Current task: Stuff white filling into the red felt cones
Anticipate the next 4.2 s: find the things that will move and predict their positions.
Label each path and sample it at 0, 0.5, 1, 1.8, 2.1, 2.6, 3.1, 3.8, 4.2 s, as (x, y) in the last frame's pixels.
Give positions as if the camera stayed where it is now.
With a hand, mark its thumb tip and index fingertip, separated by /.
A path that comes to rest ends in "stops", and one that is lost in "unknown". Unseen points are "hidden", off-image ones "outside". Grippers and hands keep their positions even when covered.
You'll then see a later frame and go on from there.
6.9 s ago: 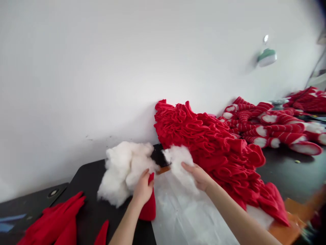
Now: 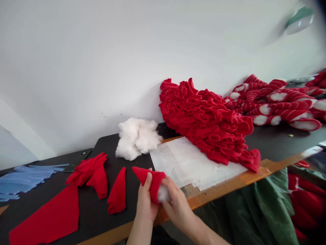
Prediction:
red felt cone: (152, 181) (148, 179) (142, 176) (149, 175) (152, 175) (162, 170) (163, 175) stops
tuft of white filling: (163, 194) (162, 206) (185, 197) (155, 195) (159, 190) (167, 183) (167, 189) (164, 190) (167, 186)
left hand: (149, 171)/(151, 169) (154, 175)/(157, 182) (142, 167)/(147, 172) unknown
right hand: (166, 195)/(153, 181) (163, 203)/(150, 190) (185, 190)/(177, 187) (159, 194)/(149, 182) (165, 187)/(154, 181) (171, 181)/(165, 166) (175, 187)/(171, 182) (175, 179)/(170, 170) (176, 180)/(171, 174)

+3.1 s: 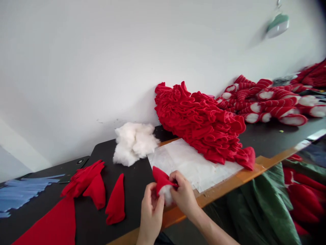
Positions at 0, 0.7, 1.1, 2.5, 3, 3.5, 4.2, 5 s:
red felt cone: (161, 180) (163, 181) (163, 180) (161, 188) (159, 189) (160, 192) (166, 192) (151, 181)
left hand: (163, 193)/(159, 185) (158, 190)/(154, 182) (157, 189)/(153, 182) (162, 180)/(156, 174) (150, 175)/(152, 173) (154, 175)/(152, 179) (169, 185)/(163, 178) (156, 176)/(155, 174)
right hand: (174, 191)/(169, 186) (174, 184)/(168, 174) (174, 184)/(169, 178) (166, 204)/(159, 190) (175, 207)/(165, 195) (167, 214)/(162, 193) (176, 192)/(168, 187) (181, 173)/(178, 175)

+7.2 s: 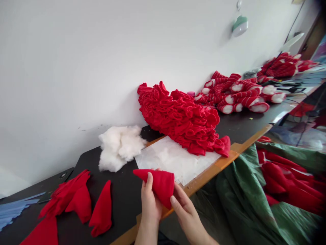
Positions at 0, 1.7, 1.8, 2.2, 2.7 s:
left hand: (149, 172)/(153, 170) (150, 188)/(150, 185) (140, 195)/(138, 190) (115, 202)/(116, 201) (92, 229)/(97, 200)

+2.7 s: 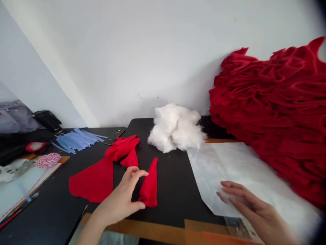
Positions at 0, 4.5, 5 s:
red felt cone: (150, 186) (195, 223) (193, 223)
left hand: (142, 201)/(149, 176) (200, 207)/(191, 184) (181, 191)/(189, 194)

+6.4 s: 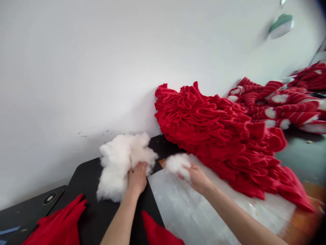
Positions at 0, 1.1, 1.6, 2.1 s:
red felt cone: (158, 233) (158, 233) (155, 224) (160, 220)
tuft of white filling: (178, 165) (197, 216) outside hidden
left hand: (140, 174)/(148, 162) (186, 204)/(181, 196) outside outside
right hand: (177, 167)/(176, 166) (213, 229)/(198, 196) (227, 235)/(223, 230) unknown

